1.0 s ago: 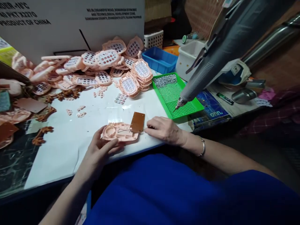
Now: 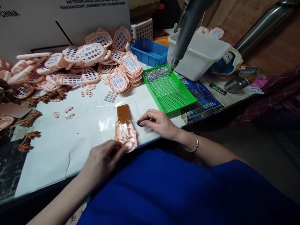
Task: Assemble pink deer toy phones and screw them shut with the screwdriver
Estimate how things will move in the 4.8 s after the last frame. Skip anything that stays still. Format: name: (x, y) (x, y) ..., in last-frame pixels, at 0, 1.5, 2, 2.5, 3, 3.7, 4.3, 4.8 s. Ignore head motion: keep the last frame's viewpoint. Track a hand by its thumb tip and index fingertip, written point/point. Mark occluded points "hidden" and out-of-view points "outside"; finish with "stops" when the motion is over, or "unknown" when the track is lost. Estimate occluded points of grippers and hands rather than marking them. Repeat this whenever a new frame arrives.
pink toy phone back shell: (126, 136) (134, 131) (132, 128) (133, 130) (137, 129) (136, 130) (132, 131) (132, 131)
green and brown circuit board: (124, 113) (127, 115) (130, 119) (152, 121) (156, 122) (152, 139) (149, 128) (142, 124)
small round speaker: (140, 123) (145, 133) (146, 132) (145, 133) (145, 133) (144, 134) stops
left hand: (126, 146)/(123, 150) (138, 144)/(141, 138) (142, 137)/(144, 131) (144, 137)/(141, 133) (138, 129)/(141, 129) (137, 137)/(139, 138) (134, 143)/(139, 141) (126, 145)/(138, 142)
right hand: (138, 122)/(139, 123) (139, 118)/(134, 120) (129, 110)/(130, 113) (155, 117)/(153, 116) (156, 124)/(154, 115) (165, 139)/(154, 138) (150, 132)/(151, 127) (141, 125)/(143, 115)

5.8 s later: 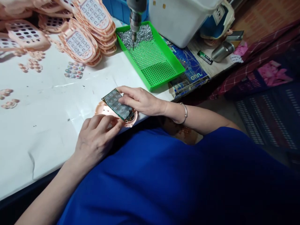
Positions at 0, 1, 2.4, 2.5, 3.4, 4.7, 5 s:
pink toy phone back shell: (112, 114) (114, 118) (117, 122) (117, 123) (112, 123) stops
green and brown circuit board: (118, 104) (116, 108) (118, 116) (117, 115) stops
left hand: (109, 128)/(123, 121) (111, 125)/(123, 121) (112, 125)/(88, 91) (115, 125)/(86, 92) (120, 126)/(72, 95) (116, 123)/(74, 91) (117, 123)/(87, 96)
right hand: (115, 99)/(112, 97) (113, 102)/(103, 96) (110, 111)/(108, 111) (109, 116)/(112, 113) (116, 123)/(108, 113) (118, 122)/(115, 115) (118, 122)/(117, 115)

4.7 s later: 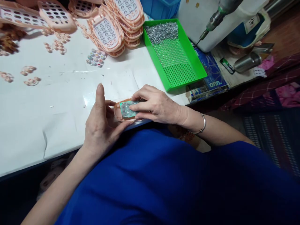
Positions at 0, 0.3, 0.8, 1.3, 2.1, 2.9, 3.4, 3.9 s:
pink toy phone back shell: (127, 117) (127, 117) (131, 102) (146, 110) (152, 106) (149, 106) stops
green and brown circuit board: (130, 109) (130, 109) (136, 107) (142, 109) (149, 105) stops
gray electric screwdriver: (227, 7) (227, 7) (227, 7) outside outside outside (203, 13) (201, 11)
left hand: (131, 118)/(101, 79) (131, 118)/(112, 86) (140, 117)/(143, 111) (139, 117)/(144, 112) (148, 112)/(148, 114) (146, 111)/(146, 115) (145, 109)/(143, 116) (146, 109)/(143, 116)
right hand: (133, 118)/(129, 109) (132, 117)/(131, 110) (133, 117)/(132, 103) unknown

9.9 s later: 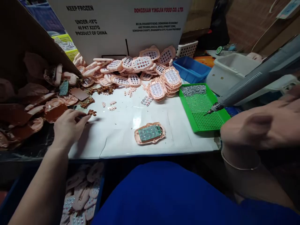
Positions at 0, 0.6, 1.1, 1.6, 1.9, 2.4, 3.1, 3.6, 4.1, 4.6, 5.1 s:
pink toy phone back shell: (150, 134) (150, 134) (149, 133) (149, 134) (150, 134) (150, 133) (150, 133) (150, 133) (149, 109) (142, 113) (141, 114)
brown antler piece: (90, 114) (177, 120) (180, 121) (169, 124) (168, 126) (169, 129) (170, 131) (170, 131) (153, 93) (153, 98) (153, 103)
pink toy phone front shell with keypad: (157, 89) (157, 89) (157, 89) (157, 89) (157, 89) (157, 89) (157, 89) (157, 89) (157, 89) (151, 86) (150, 86)
left hand: (93, 111)/(86, 118) (163, 123)/(162, 125) (161, 129)/(159, 123) (154, 136)/(157, 132) (153, 136)/(156, 132) (154, 137)/(156, 132) (154, 137)/(156, 132) (156, 140)/(154, 129) (155, 107)/(158, 106) (139, 100)/(146, 104) (138, 100)/(142, 104)
right hand: (257, 97)/(262, 82) (160, 123)/(165, 115) (168, 128)/(169, 114) (161, 130)/(159, 120) (160, 131)/(159, 122) (160, 124)/(160, 124) (158, 125)/(161, 122) (159, 123)/(160, 121) (146, 122)/(149, 103) (151, 89)/(154, 75) (151, 93)/(152, 77)

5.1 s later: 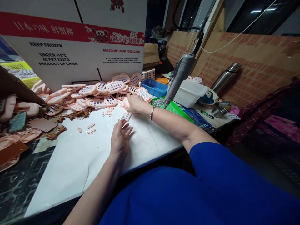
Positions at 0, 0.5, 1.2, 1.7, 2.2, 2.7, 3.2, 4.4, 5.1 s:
pink toy phone back shell: (123, 129) (144, 130) (150, 142) (151, 141) (154, 140) (154, 143) (148, 139) (146, 138) (138, 140)
brown antler piece: (130, 117) (132, 121) (141, 134) (140, 131) (144, 133) (144, 130) (140, 127) (135, 129) (120, 139)
pink toy phone front shell with keypad: (127, 103) (149, 130) hidden hidden hidden hidden hidden hidden (135, 132)
left hand: (120, 117)/(123, 120) (142, 135)/(139, 125) (147, 144)/(146, 133) (148, 139)/(144, 132) (151, 141)/(146, 132) (154, 136)/(148, 132) (149, 133)/(144, 130) (144, 134)/(137, 130) (144, 140)/(128, 125)
right hand: (129, 109)/(128, 96) (146, 141)/(138, 120) (150, 137)/(149, 133) (149, 136)/(148, 133) (153, 139)/(153, 133) (147, 136)/(152, 133) (142, 133)/(150, 131) (141, 130)/(142, 130) (153, 133)/(150, 129)

